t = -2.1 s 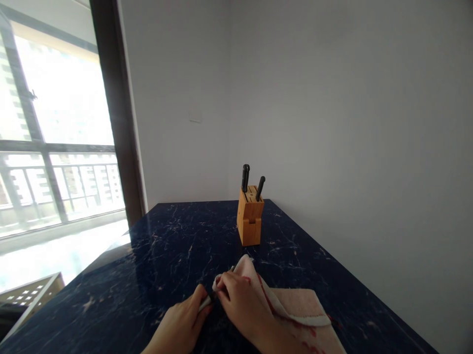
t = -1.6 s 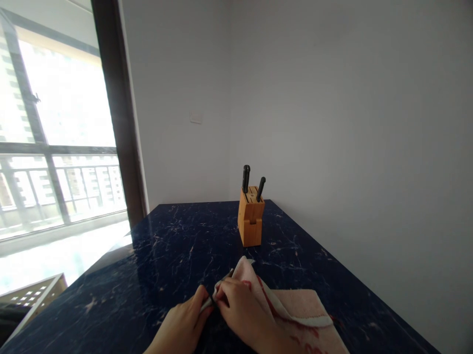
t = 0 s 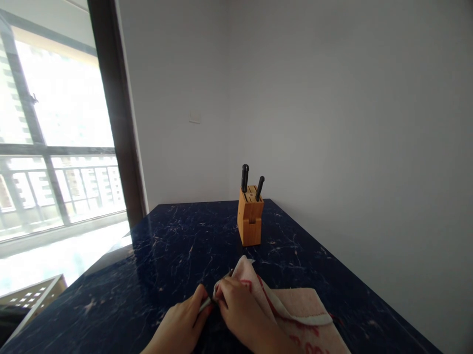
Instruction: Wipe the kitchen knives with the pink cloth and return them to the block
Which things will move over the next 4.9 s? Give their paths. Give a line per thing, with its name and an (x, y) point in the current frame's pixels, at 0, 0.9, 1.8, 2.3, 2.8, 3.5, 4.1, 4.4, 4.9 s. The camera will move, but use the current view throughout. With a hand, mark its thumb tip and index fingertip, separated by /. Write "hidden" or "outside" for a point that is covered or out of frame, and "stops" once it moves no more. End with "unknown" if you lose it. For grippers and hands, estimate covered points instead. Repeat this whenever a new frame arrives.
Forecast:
kitchen knife with black and silver handle: (211, 296) (219, 289) (214, 289) (218, 288) (220, 288) (219, 286) (218, 286) (217, 288) (215, 284)
pink cloth with red print: (285, 309) (305, 308) (287, 307) (299, 305) (315, 307) (314, 306) (307, 303) (293, 304) (304, 304)
right hand: (227, 296)/(217, 298) (248, 266)/(237, 266) (232, 295)/(220, 292) (242, 270)/(233, 266) (257, 257)/(253, 257) (262, 256)/(257, 252) (252, 266)/(245, 262) (237, 280)/(228, 279) (250, 263)/(245, 260)

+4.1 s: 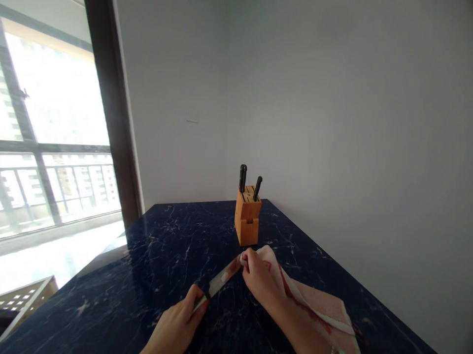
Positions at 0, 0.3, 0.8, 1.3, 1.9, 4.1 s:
kitchen knife with black and silver handle: (215, 286) (214, 288) (212, 284) (209, 297) (208, 290) (169, 283)
pink cloth with red print: (303, 302) (289, 303) (300, 302) (279, 304) (277, 303) hidden
left hand: (203, 301)/(204, 303) (203, 301)/(204, 301) (202, 299)/(202, 303) (205, 303)/(206, 304) (205, 306)/(202, 304) (190, 273)/(183, 300)
right hand: (249, 266)/(243, 261) (234, 279)/(225, 278) (248, 263)/(242, 259) (222, 291)/(214, 289) (223, 299)/(211, 302) unknown

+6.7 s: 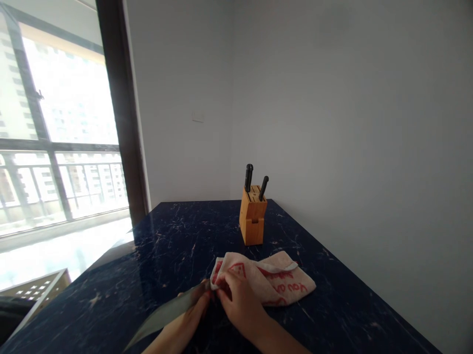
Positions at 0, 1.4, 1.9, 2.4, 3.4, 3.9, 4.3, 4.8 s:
kitchen knife with black and silver handle: hidden (188, 296) (188, 300) (189, 295) (189, 295) (188, 297) (184, 287) (181, 283)
pink cloth with red print: (266, 279) (272, 277) (267, 280) (274, 277) (273, 277) (268, 281) (277, 278) (277, 276)
right hand: (225, 290)/(217, 286) (232, 287)/(226, 283) (225, 288)/(219, 285) (235, 281)/(229, 274) (233, 286)/(224, 279) (228, 286)/(219, 283) (241, 278)/(232, 276) (222, 288)/(220, 272)

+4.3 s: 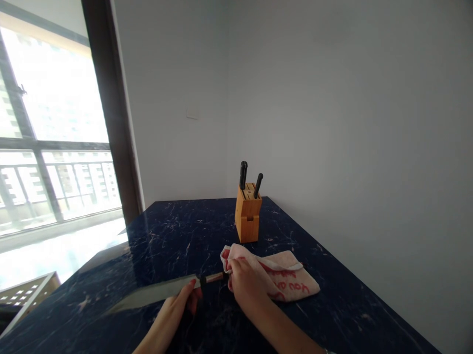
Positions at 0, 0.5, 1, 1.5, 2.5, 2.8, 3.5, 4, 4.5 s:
kitchen knife with black and silver handle: (177, 286) (174, 283) (192, 264) (191, 266) (188, 280) (190, 272) (191, 278) stops
left hand: (198, 276)/(201, 302) (193, 272)/(194, 305) (201, 276)/(203, 300) (192, 271)/(197, 257) (188, 274)/(192, 271) (199, 276)/(200, 274) (203, 279)/(206, 284) stops
right hand: (235, 276)/(227, 274) (216, 287)/(214, 270) (219, 277)/(215, 273) (219, 276)/(219, 285) (229, 282)/(226, 279) (230, 269)/(227, 269) (221, 290)/(213, 288) (224, 287)/(215, 286) (224, 284)/(215, 283)

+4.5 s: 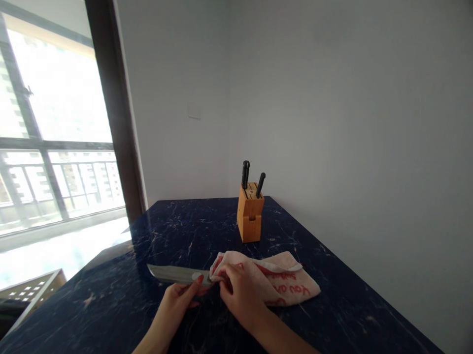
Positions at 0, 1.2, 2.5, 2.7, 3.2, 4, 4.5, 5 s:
pink cloth with red print: (268, 277) (267, 277) (270, 277) (269, 276) (269, 276) (269, 277) (281, 272) (279, 272)
right hand: (226, 284)/(217, 282) (227, 287)/(218, 285) (230, 282)/(221, 276) (228, 282)/(219, 281) (231, 285)/(222, 283) (230, 283)/(220, 280) (244, 271)/(240, 273) (239, 280)/(231, 275)

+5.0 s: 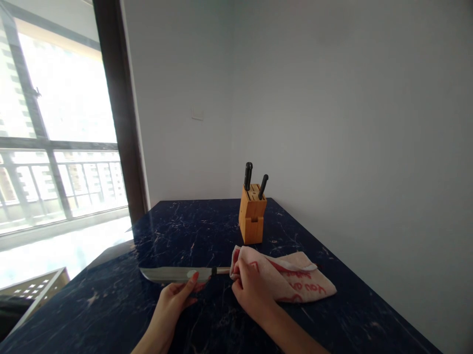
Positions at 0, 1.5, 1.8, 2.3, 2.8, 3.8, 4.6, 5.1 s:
kitchen knife with black and silver handle: (194, 274) (211, 287) (290, 206) (295, 177) (276, 176) (267, 188) stops
pink cloth with red print: (283, 274) (261, 275) (261, 275) (261, 275) (261, 275) (260, 280) (244, 278) (232, 276)
left hand: (201, 275)/(204, 277) (196, 270)/(206, 279) (194, 268)/(206, 280) (197, 271)/(208, 286) (201, 272)/(210, 285) (203, 281)/(208, 280) (200, 274)/(201, 257) (193, 258)/(193, 259)
right hand: (242, 282)/(234, 277) (212, 300)/(205, 294) (303, 196)/(302, 195) (303, 163)/(302, 166) (279, 160)/(280, 168) (288, 262)/(279, 260) (291, 263)/(282, 252) (281, 266)/(274, 255)

